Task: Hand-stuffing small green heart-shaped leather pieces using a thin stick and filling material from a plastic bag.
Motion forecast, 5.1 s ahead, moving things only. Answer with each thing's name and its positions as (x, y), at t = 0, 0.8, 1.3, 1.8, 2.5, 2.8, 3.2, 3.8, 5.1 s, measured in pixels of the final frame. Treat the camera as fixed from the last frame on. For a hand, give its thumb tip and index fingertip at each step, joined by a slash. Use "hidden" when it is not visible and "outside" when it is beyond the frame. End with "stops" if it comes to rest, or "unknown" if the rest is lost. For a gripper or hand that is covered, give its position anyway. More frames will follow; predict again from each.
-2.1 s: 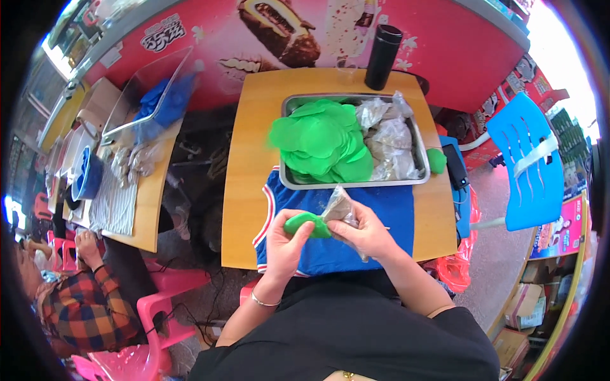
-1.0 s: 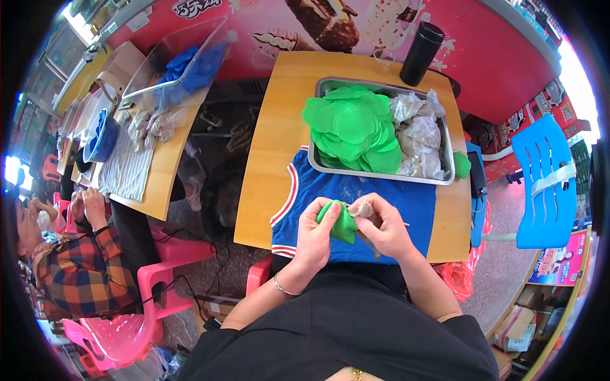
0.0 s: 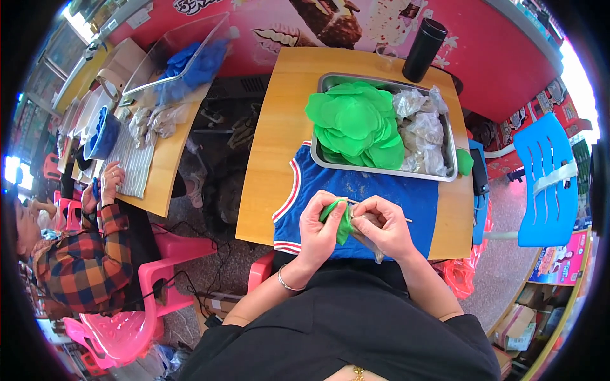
small green heart-shaped leather piece: (338, 220) (339, 221) (337, 222) (339, 224) (331, 217) (329, 211) (329, 219) (325, 209) (336, 219)
small clear plastic bag of filling: (367, 224) (367, 226) (360, 226) (362, 218) (358, 233) (352, 225) (357, 224) (360, 215) (364, 220)
left hand: (346, 201)/(343, 205) (347, 206)/(345, 205) (339, 217)/(341, 216) (348, 217)/(350, 216) (345, 211)/(341, 205) (343, 204)/(338, 198) (347, 209)/(343, 207) (343, 207)/(339, 202) (341, 199)/(347, 202)
right hand: (360, 217)/(361, 211) (360, 225)/(356, 216) (362, 225)/(359, 218) (356, 216)/(365, 206) (354, 218)/(354, 214) (344, 238)/(345, 212) (354, 229)/(343, 215) (356, 212)/(350, 205) (363, 213)/(363, 207)

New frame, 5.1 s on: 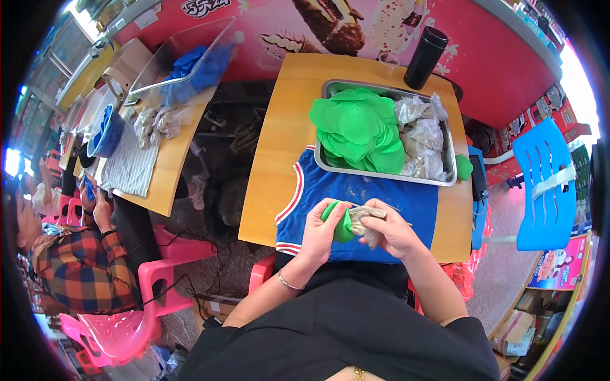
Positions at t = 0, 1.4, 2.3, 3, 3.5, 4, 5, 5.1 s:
small clear plastic bag of filling: (365, 222) (366, 218) (364, 214) (365, 214) (360, 224) (356, 231) (362, 225) (362, 226)
left hand: (343, 202)/(349, 205) (340, 205)/(342, 206) (347, 204)/(351, 204) (350, 209)/(344, 203) (347, 212)/(342, 206) (339, 206)/(337, 191) (342, 209)/(345, 209) (344, 210)/(348, 211)
right hand: (365, 215)/(365, 210) (360, 212)/(361, 211) (354, 209)/(362, 196) (356, 212)/(360, 199) (356, 212)/(352, 202) (348, 219)/(347, 208) (359, 225)/(360, 214) (359, 225)/(361, 215)

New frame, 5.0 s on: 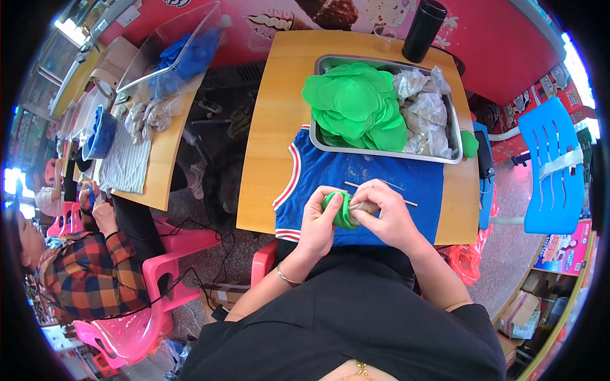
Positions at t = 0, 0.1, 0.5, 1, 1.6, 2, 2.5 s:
small green heart-shaped leather piece: (340, 210) (342, 211) (338, 220) (347, 211) (347, 209) (347, 208) (353, 210)
left hand: (341, 192)/(345, 192) (344, 193)/(348, 194) (339, 190)/(348, 189) (344, 215)/(343, 210) (339, 214)/(340, 211) (342, 222)/(350, 213) (348, 216)/(346, 210)
right hand: (360, 208)/(361, 198) (361, 209)/(362, 198) (361, 224)/(357, 198) (363, 212)/(368, 205) (365, 217)/(361, 211) (361, 211)/(365, 200) (367, 207)/(368, 198)

